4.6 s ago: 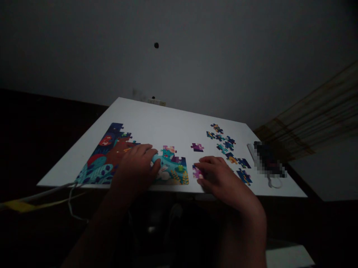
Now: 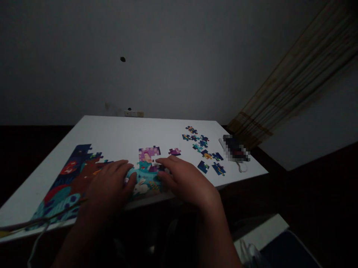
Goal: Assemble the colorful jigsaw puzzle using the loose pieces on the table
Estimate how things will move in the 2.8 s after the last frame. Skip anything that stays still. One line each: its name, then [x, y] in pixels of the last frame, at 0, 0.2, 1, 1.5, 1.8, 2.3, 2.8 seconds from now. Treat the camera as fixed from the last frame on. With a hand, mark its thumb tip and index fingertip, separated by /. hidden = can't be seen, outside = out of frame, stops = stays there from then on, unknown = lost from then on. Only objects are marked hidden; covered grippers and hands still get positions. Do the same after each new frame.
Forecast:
dark blue puzzle piece: [204, 167] [202, 166] [195, 164] [174, 172] [183, 165] [186, 166] [186, 166]
left hand: [134, 173]/[133, 168] [133, 173]/[130, 167] [133, 173]/[130, 168] [133, 175]/[130, 167] [131, 177]/[128, 167] [133, 174]/[131, 168] [135, 180]/[132, 190]
right hand: [161, 172]/[155, 163] [202, 166]/[193, 160] [199, 170]/[192, 162] [178, 174]/[171, 174] [187, 159]/[185, 160] [205, 157]/[203, 150] [204, 157]/[202, 151]

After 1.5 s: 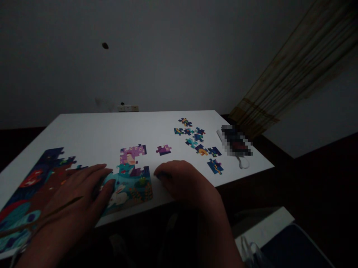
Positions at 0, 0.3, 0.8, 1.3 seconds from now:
dark blue puzzle piece: [160, 175] [172, 164] [176, 165] [176, 165]
left hand: [111, 181]/[111, 171] [110, 184]/[109, 171] [110, 180]/[111, 173] [111, 189]/[109, 199]
right hand: [165, 177]/[155, 178] [176, 158]/[174, 159] [199, 153]/[197, 145] [198, 153]/[196, 146]

